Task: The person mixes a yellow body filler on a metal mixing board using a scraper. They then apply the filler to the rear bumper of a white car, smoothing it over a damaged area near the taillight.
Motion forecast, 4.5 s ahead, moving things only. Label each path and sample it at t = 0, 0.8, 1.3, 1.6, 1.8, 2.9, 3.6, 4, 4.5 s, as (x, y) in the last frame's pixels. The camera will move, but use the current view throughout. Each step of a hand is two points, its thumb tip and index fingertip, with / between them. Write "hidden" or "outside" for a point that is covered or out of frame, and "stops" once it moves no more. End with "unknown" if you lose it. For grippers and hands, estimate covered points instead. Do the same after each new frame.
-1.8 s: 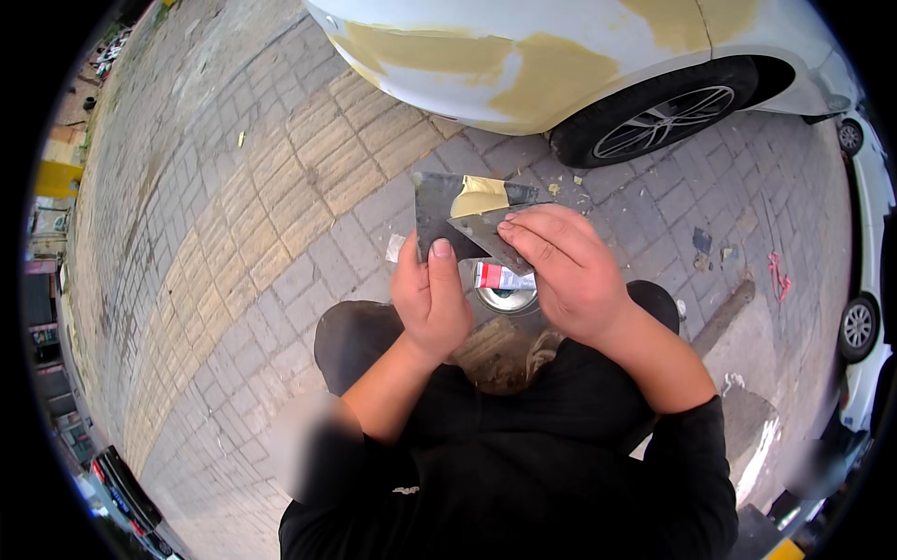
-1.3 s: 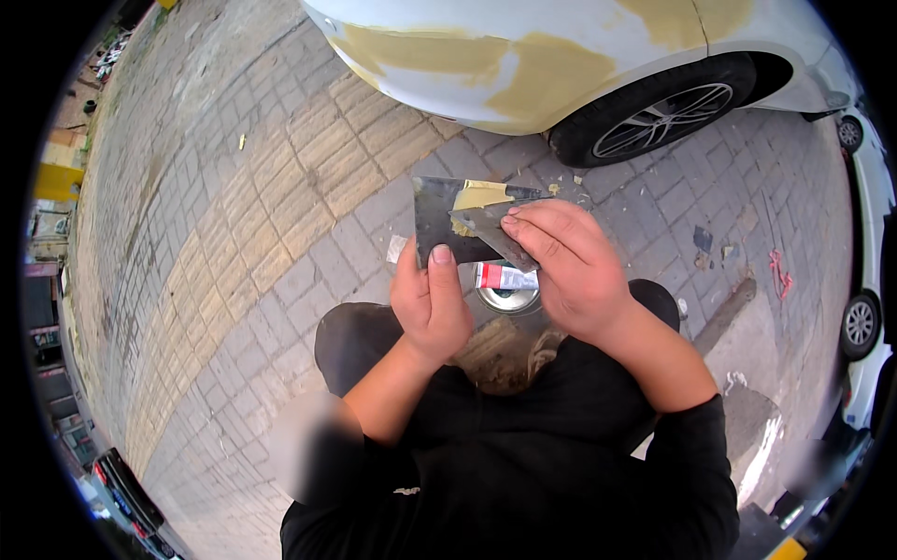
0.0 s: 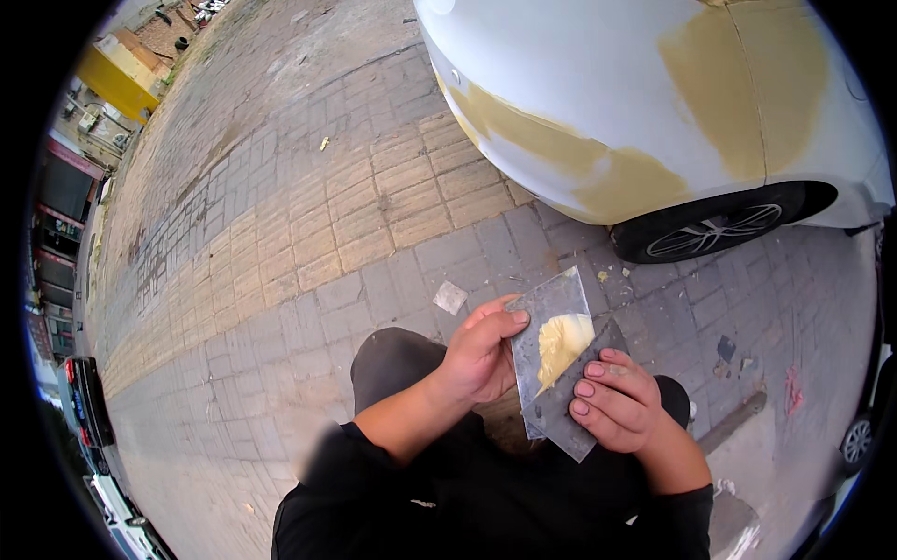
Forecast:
large metal mixing board: (552, 347) (543, 284) (569, 313) (573, 308) (575, 294) (558, 315) (534, 261) (538, 258) (532, 252)
thin metal scraper: (582, 396) (634, 312) (605, 304) (621, 287) (684, 270) (616, 284) (578, 339) (559, 336) (552, 343)
left hand: (520, 313)/(553, 302) (487, 303)/(504, 272) (559, 339)/(565, 305) (564, 330)/(572, 309) (532, 290)/(550, 276) (499, 292)/(533, 266) (457, 238)/(495, 214) (462, 232)/(500, 207) (462, 230)/(489, 209)
right hand: (573, 405)/(571, 403) (657, 311)/(650, 285) (615, 298)/(606, 281) (644, 289)/(636, 276) (692, 286)/(691, 262) (609, 302)/(611, 276) (580, 335)/(579, 328) (571, 327)/(565, 312) (558, 337)/(552, 324)

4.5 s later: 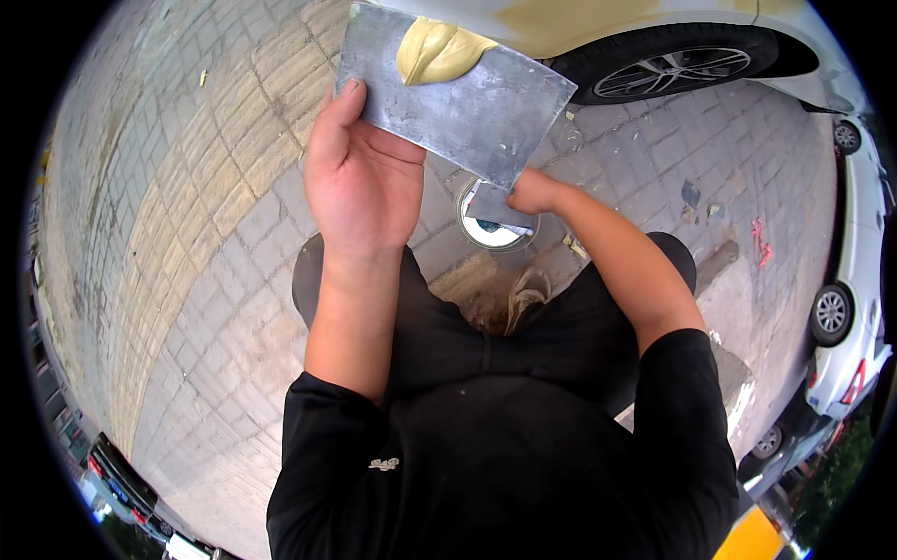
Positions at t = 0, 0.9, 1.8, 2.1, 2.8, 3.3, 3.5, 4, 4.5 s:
large metal mixing board: (451, 92) (348, 87) (347, 57) (378, 46) (413, 9) (413, 8) (412, 6) (417, 7) (424, 14)
thin metal scraper: (500, 207) (406, 109) (739, 47) hidden hidden hidden hidden hidden hidden
left hand: (344, 90)/(377, 52) (312, 131)/(335, 108) (284, 76)/(302, 51) (301, 67)/(319, 41) (301, 48)/(314, 13) (307, 43)/(323, 8) (306, 43)/(320, 7) (312, 39)/(324, 3) (316, 47)/(338, 3)
right hand: (506, 199)/(496, 186) (463, 126)/(403, 92) (762, 53)/(748, 16) unknown

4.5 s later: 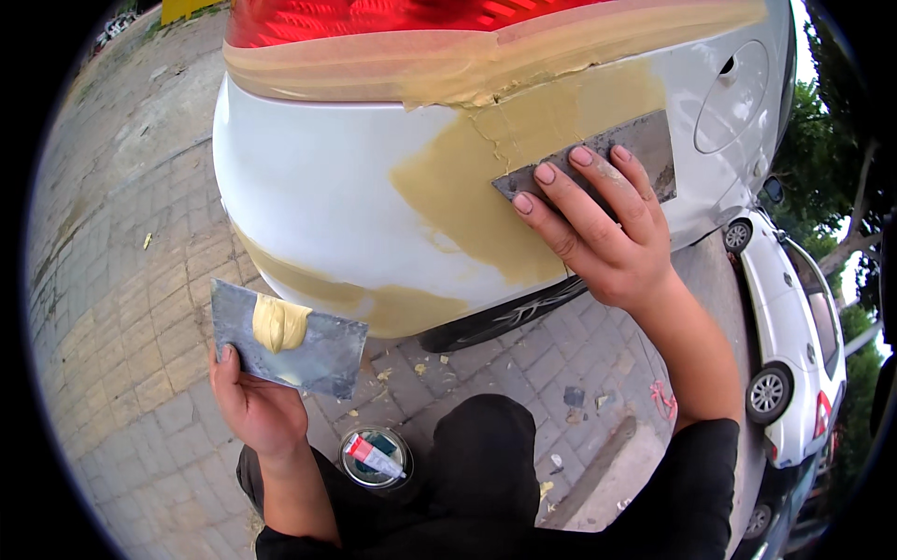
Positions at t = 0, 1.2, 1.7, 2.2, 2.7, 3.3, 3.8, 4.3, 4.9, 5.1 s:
large metal mixing board: (289, 340) (294, 345) (346, 338) (348, 365) (297, 378) (296, 368) (307, 365) (299, 362) (312, 362) (322, 367)
thin metal scraper: (589, 171) (581, 180) (562, 304) (416, 368) (463, 387) (635, 108) (628, 218) (589, 122) (594, 209) (600, 242)
left hand: (221, 356)/(232, 324) (228, 359)/(236, 327) (288, 373)/(296, 337) (322, 411)/(319, 366) (253, 426)/(251, 379) (238, 414)/(239, 373) (247, 404)/(252, 362) (237, 400)/(245, 360) (252, 398)/(256, 355) (259, 404)/(264, 360)
right hand: (558, 221)/(527, 197) (555, 238)/(526, 210) (545, 353)/(521, 341) (455, 405)/(399, 402) (474, 424)/(427, 424) (600, 171)/(558, 132) (602, 262)/(573, 239) (554, 193)/(517, 154) (571, 252)/(543, 233) (582, 278)/(558, 260)

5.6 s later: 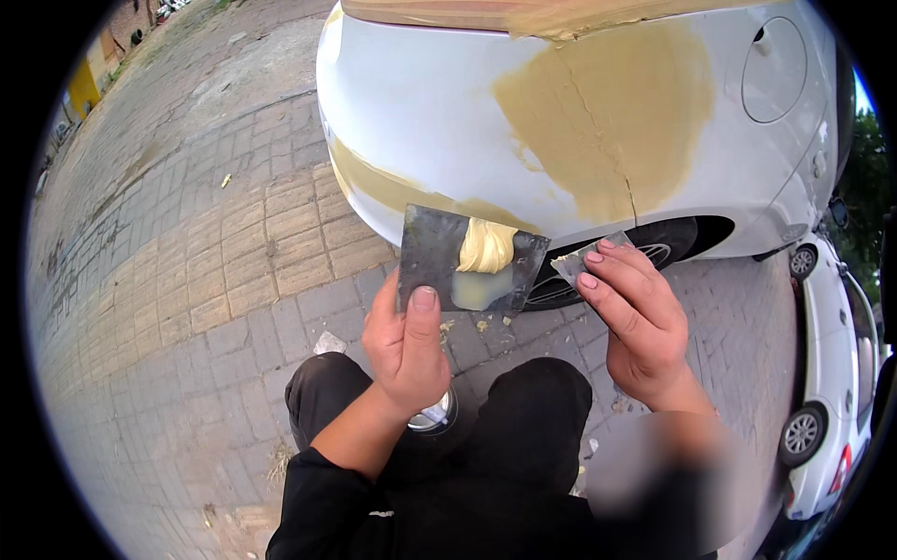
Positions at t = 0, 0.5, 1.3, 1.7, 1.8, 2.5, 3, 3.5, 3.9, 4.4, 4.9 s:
large metal mixing board: (469, 262) (472, 279) (385, 255) (380, 253) (383, 251) (379, 258) (394, 264) (457, 263) (461, 270) (381, 251) (388, 256)
thin metal scraper: (594, 262) (517, 285) (685, 82) (648, 63) (642, 62) (655, 165) (662, 223) (560, 269) (503, 278) (658, 148) (644, 63)
left hand: (416, 299)/(419, 255) (437, 319)/(437, 271) (317, 296)/(328, 257) (314, 291)/(325, 254) (317, 287)/(326, 250) (332, 301)/(318, 265) (325, 300)/(333, 262) (418, 299)/(417, 257) (430, 311)/(427, 266) (318, 300)/(322, 258) (327, 295)/(330, 257)
right hand: (599, 305)/(578, 279) (532, 335)/(490, 309) (660, 129)/(634, 87) (619, 122)/(588, 83) (614, 121)/(584, 84) (636, 202)/(615, 177) (648, 255)/(633, 235) (562, 318)/(531, 287) (526, 325)/(481, 299) (627, 205)/(601, 165) (617, 115)/(579, 77)

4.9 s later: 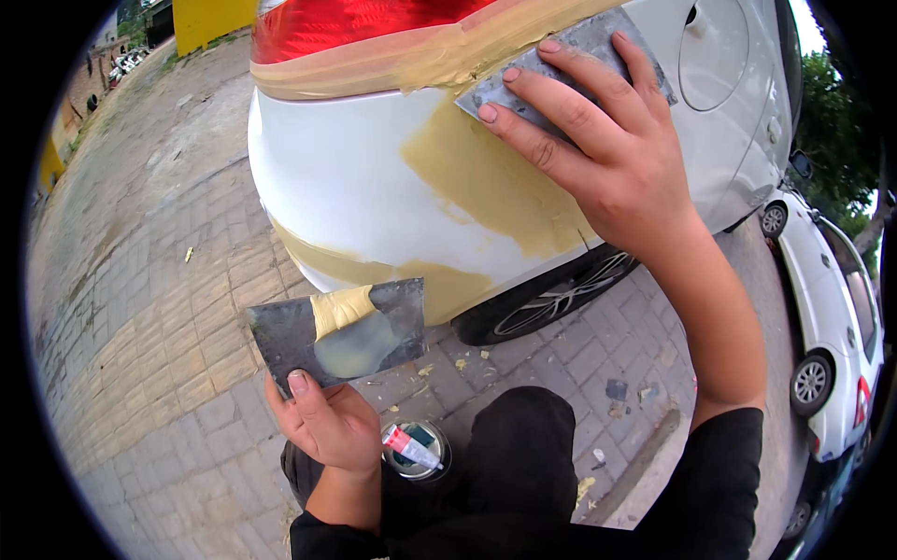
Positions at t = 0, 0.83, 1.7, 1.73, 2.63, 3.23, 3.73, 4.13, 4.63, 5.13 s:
large metal mixing board: (338, 333) (347, 338) (343, 334) (345, 333) (367, 338) (349, 345) (357, 346) (370, 352) (382, 419) (306, 450)
thin metal scraper: (566, 81) (615, 241) (605, 82) (608, 90) (653, 207) (568, 83) (602, 213) (619, 263) (443, 354) (332, 409)
left hand: (287, 381)/(284, 343) (294, 385)/(290, 349) (291, 381)/(289, 340) (291, 380)/(289, 339) (313, 377)/(312, 337) (293, 384)/(291, 339) (297, 386)/(296, 345) (308, 387)/(312, 347) (325, 410)/(353, 392) (273, 416)/(294, 398)
right hand: (544, 147)/(495, 114) (602, 274)/(582, 260) (600, 142)/(550, 110) (603, 148)/(554, 117) (651, 248)/(626, 220) (565, 141)/(506, 104) (598, 252)/(567, 229) (618, 303)/(587, 283) (439, 386)/(447, 344) (338, 439)/(335, 398)

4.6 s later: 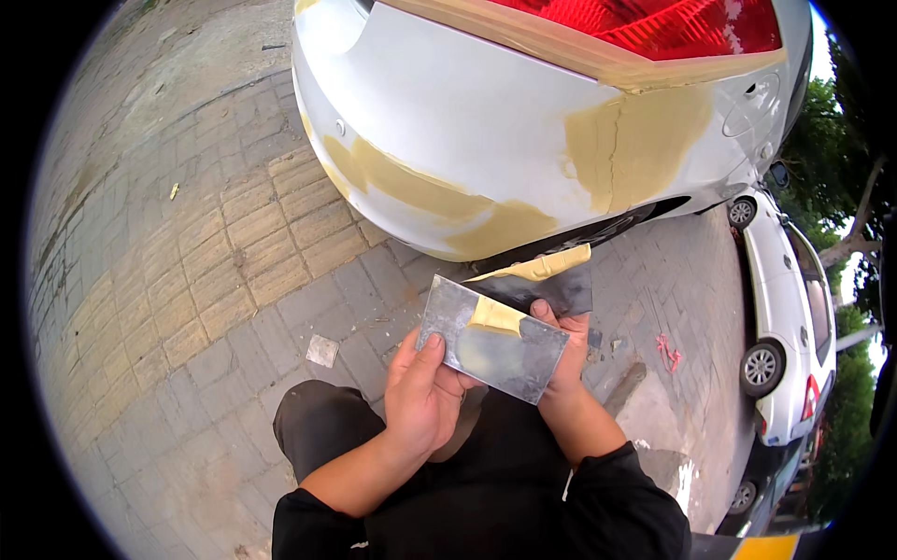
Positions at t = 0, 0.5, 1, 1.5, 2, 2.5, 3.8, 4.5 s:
large metal mixing board: (492, 340) (416, 383) (424, 373) (444, 386) (484, 323) (753, 193) hidden hidden
thin metal scraper: (540, 283) (429, 338) (495, 350) (527, 312) (632, 235) (714, 281) (584, 239) (586, 198)
left hand: (431, 339)/(457, 319) (366, 353)/(389, 331) (371, 345)/(402, 324) (390, 362)/(414, 332) (425, 303)/(448, 256) (766, 115)/(736, 114) unknown
right hand: (537, 310)/(542, 275) (441, 367)/(431, 327) (482, 377)/(491, 336) (519, 331)/(523, 299) (631, 248)/(636, 226) (715, 286)/(710, 268) (576, 239)/(588, 238) (567, 204)/(593, 198)

